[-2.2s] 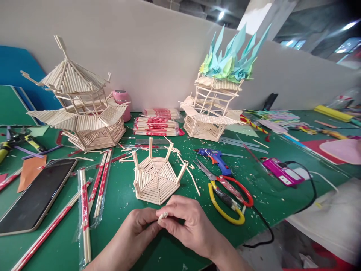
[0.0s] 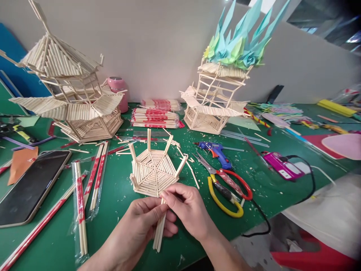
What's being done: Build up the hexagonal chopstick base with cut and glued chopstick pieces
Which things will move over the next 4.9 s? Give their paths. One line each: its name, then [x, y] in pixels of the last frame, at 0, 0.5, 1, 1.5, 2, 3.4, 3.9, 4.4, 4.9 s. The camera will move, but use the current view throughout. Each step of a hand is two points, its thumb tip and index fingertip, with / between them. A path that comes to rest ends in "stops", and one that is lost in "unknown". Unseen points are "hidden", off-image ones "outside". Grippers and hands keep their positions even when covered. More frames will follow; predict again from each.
bundle of cut chopstick pieces: [160, 224] [155, 216] [156, 219] [156, 219] [155, 220] [152, 208] [153, 210] [155, 212] [152, 213]
long wooden chopstick piece: [193, 175] [193, 175] [193, 175] [193, 175] [193, 175] [193, 175] [186, 159] [207, 169] [166, 219]
left hand: [173, 201]/[176, 210] [165, 197]/[169, 203] [166, 199]/[171, 209] [167, 200]/[171, 209] [166, 201]/[171, 211] [161, 195]/[163, 200] stops
right hand: [163, 191]/[165, 206] [172, 190]/[166, 194] [163, 194]/[162, 201] [164, 194]/[163, 202] [163, 196]/[164, 203] [193, 160]/[192, 163] [178, 151]/[179, 148] [204, 159]/[208, 168] [158, 205]/[173, 213]

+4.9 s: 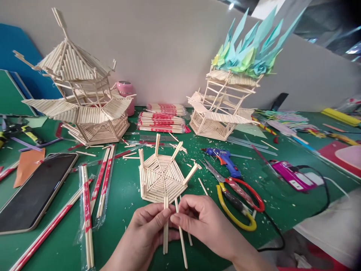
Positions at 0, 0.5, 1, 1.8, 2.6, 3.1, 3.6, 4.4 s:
bundle of cut chopstick pieces: [166, 226] [164, 225] [163, 223] [164, 226] [168, 228] [168, 229] [169, 229] [176, 226]
long wooden chopstick piece: [181, 233] [174, 232] [193, 231] [172, 240] [170, 234] [170, 234] [173, 236] hidden
left hand: [175, 208]/[178, 213] [172, 207]/[176, 209] [169, 203]/[173, 209] [176, 209]/[181, 211] [177, 210]/[182, 221] [176, 210]/[182, 221] [173, 206]/[174, 209] [180, 213]/[180, 212]
right hand: [171, 217]/[186, 226] [164, 211]/[178, 225] [194, 232]/[184, 227] [171, 210]/[168, 210] [170, 206]/[169, 207] [168, 205]/[168, 207] [187, 217]/[189, 231] [179, 246]/outside

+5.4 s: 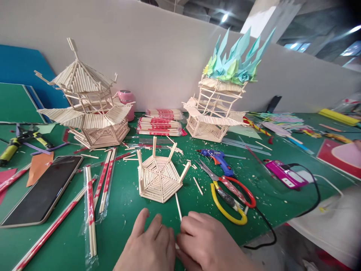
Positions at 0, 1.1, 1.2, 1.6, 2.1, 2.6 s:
left hand: [164, 239]/[176, 243] [171, 199]/[178, 210] [171, 198]/[178, 210] [171, 198]/[178, 208] [173, 201]/[177, 217] [174, 201]/[176, 218]
right hand: [177, 243]/[187, 256] [162, 190]/[163, 205] [162, 190]/[164, 205] [164, 189]/[164, 205] [164, 192]/[168, 208] [166, 191]/[173, 209]

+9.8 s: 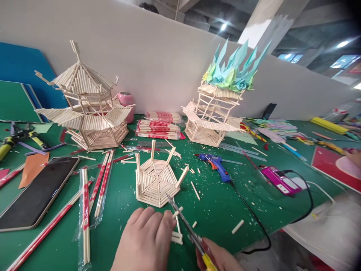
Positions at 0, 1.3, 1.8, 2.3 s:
bundle of cut chopstick pieces: [174, 236] [172, 234] [171, 240] [161, 223]
left hand: [169, 221]/[173, 222] [164, 223]/[171, 222] [160, 223]/[168, 214] [165, 217]/[168, 229]

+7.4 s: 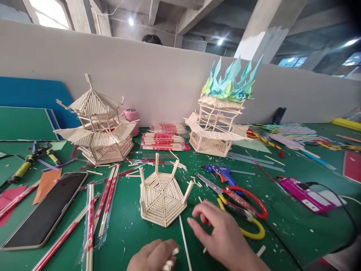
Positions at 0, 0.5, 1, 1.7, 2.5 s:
bundle of cut chopstick pieces: hidden hidden [156, 242] [143, 221] [139, 214]
thin wooden chopstick piece: [186, 242] [209, 206] [212, 211] [216, 217] [216, 217]
right hand: [192, 220]/[195, 223] [218, 208]/[218, 216] [189, 205]/[186, 208] [175, 213]/[171, 216] [167, 235]/[158, 213]

